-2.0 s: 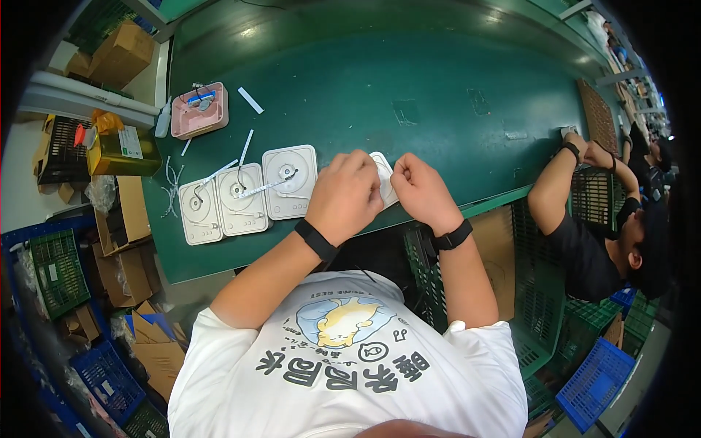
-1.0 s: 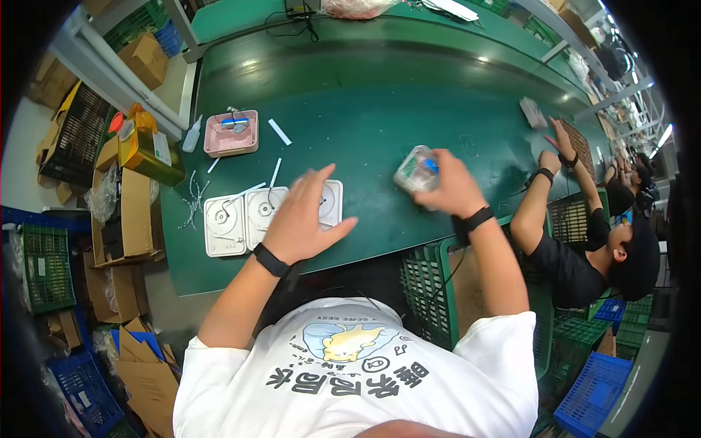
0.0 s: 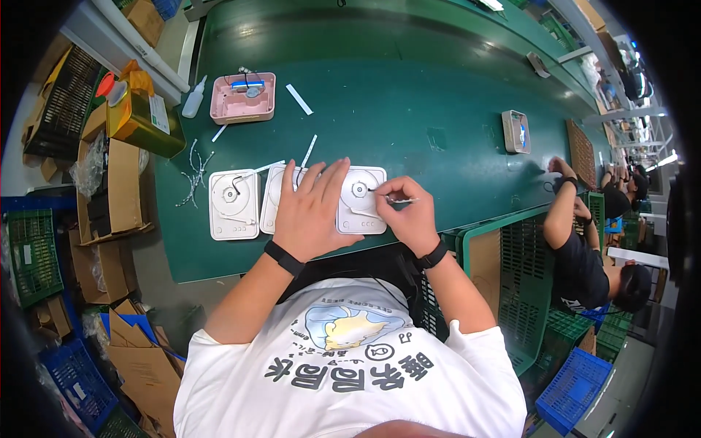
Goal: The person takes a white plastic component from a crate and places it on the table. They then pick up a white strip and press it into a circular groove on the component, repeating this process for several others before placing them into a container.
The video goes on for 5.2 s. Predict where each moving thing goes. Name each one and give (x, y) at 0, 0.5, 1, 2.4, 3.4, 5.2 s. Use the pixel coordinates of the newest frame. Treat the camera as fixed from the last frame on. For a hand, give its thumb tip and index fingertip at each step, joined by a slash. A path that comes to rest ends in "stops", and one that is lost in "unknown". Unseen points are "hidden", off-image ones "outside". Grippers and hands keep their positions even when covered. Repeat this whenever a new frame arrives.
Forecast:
white LED strip: (403, 200) (384, 195) (376, 192) (341, 183) (352, 188) (364, 190)
left hand: (354, 235)/(345, 161) (356, 234)/(345, 163) (355, 236)/(343, 163) (342, 190)/(334, 188) (348, 236)/(352, 188) (347, 232)/(358, 193)
right hand: (378, 198)/(382, 191) (369, 196)/(375, 188) (371, 197)/(376, 186) (369, 194)/(359, 180) (367, 202)/(369, 194) (369, 196)/(372, 183)

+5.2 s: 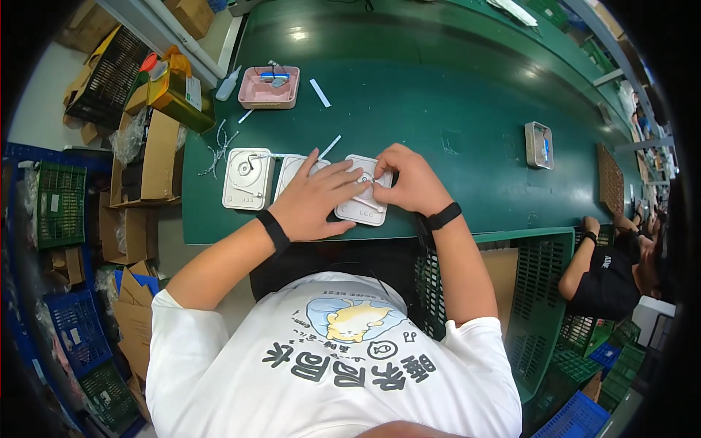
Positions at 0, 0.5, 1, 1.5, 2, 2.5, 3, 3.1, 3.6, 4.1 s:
left hand: (350, 220)/(363, 182) (359, 187)/(360, 156) (356, 188)/(356, 160) (359, 198)/(357, 194) (359, 196)/(358, 191) (355, 187)/(350, 151) (355, 193)/(357, 160) (356, 194)/(357, 162) (354, 195)/(355, 164) (355, 194)/(356, 156)

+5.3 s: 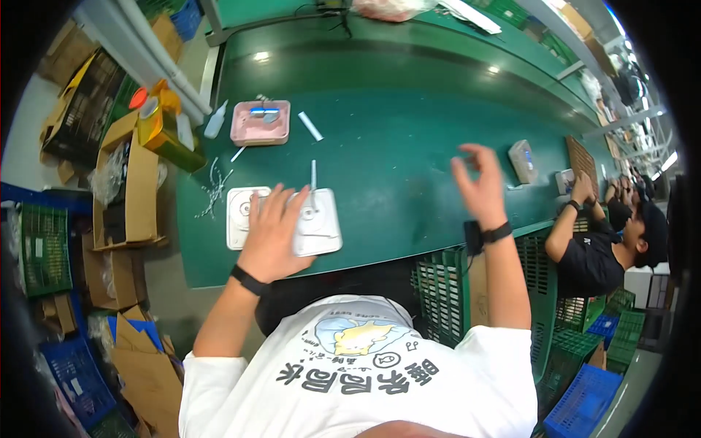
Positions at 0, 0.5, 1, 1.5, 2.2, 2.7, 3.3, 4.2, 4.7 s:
white plastic housing: (313, 221) (327, 233) (326, 228) hidden hidden (328, 228) (330, 229) stops
white LED strip: (313, 175) (354, 192) (359, 223) (374, 231) (374, 225) (372, 221) (356, 227) (327, 226) (332, 225)
left hand: (307, 256)/(303, 191) (345, 269)/(320, 207) (344, 274)/(331, 214) unknown
right hand: (451, 165)/(463, 147) (353, 221)/(357, 207) (359, 232)/(359, 228) (357, 233)/(362, 228) (362, 229)/(366, 224) (355, 230)/(361, 224) (358, 230)/(359, 212) (357, 229)/(348, 214) (360, 232)/(341, 222)

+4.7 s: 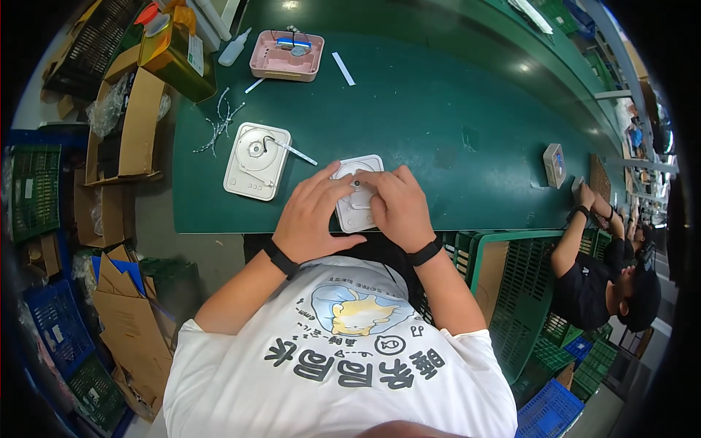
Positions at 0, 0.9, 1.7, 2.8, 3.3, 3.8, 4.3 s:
white plastic housing: (359, 194) (358, 194) (363, 193) (356, 191) (354, 191) (370, 206) (552, 184)
left hand: (357, 231)/(353, 188) (344, 230)/(357, 187) (351, 229)/(360, 196) (351, 199)/(350, 196) (350, 216)/(359, 182) (341, 185)/(348, 174) (266, 184)/(235, 127)
right hand: (379, 194)/(361, 180) (364, 199)/(370, 190) (373, 191)/(377, 180) (377, 192)/(386, 190) (374, 195)/(384, 186) (365, 223)/(394, 167) (429, 165)/(474, 153)

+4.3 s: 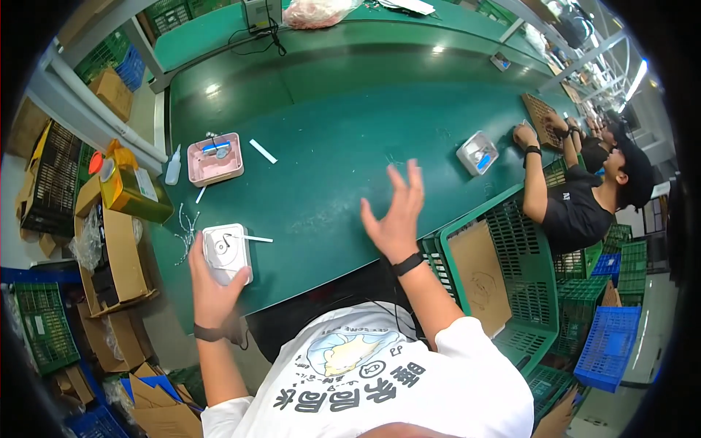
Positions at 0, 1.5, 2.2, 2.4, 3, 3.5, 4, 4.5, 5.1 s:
white plastic housing: (227, 254) (311, 252) stops
white LED strip: (257, 239) (351, 241) (318, 260) (320, 264) (329, 269) (345, 260) (330, 251) (316, 253) (328, 260)
left hand: (243, 270)/(200, 232) (327, 280)/(288, 233) stops
right hand: (368, 196)/(398, 166) (327, 241)/(328, 234) (320, 241)/(316, 235) (321, 246)/(318, 241) (326, 247)/(320, 240) (321, 247)/(320, 240) (326, 246)/(325, 239) (321, 245)/(318, 239) (320, 244)/(317, 237)

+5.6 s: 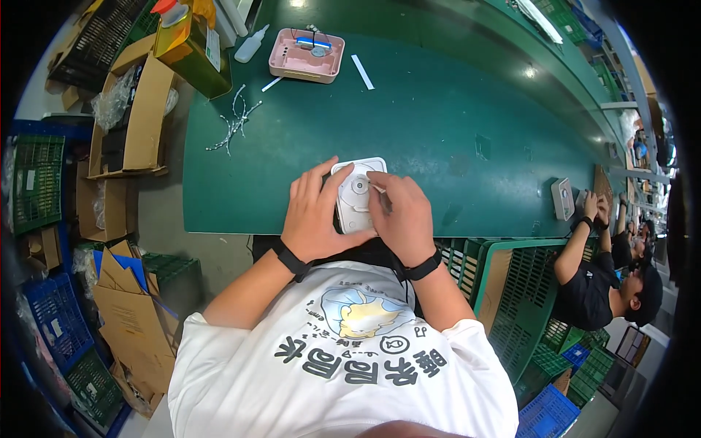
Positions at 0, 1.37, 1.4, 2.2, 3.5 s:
white LED strip: (379, 197) (350, 189) (350, 189) (354, 194) (363, 191)
left hand: (363, 224)/(351, 166) (345, 205)/(341, 198) (346, 207)/(342, 200) (356, 237)/(346, 178) (349, 237)/(361, 196)
right hand: (374, 193)/(372, 175) (372, 195)/(357, 182) (371, 195)/(356, 182) (355, 208)/(362, 200) (369, 196)/(374, 185)

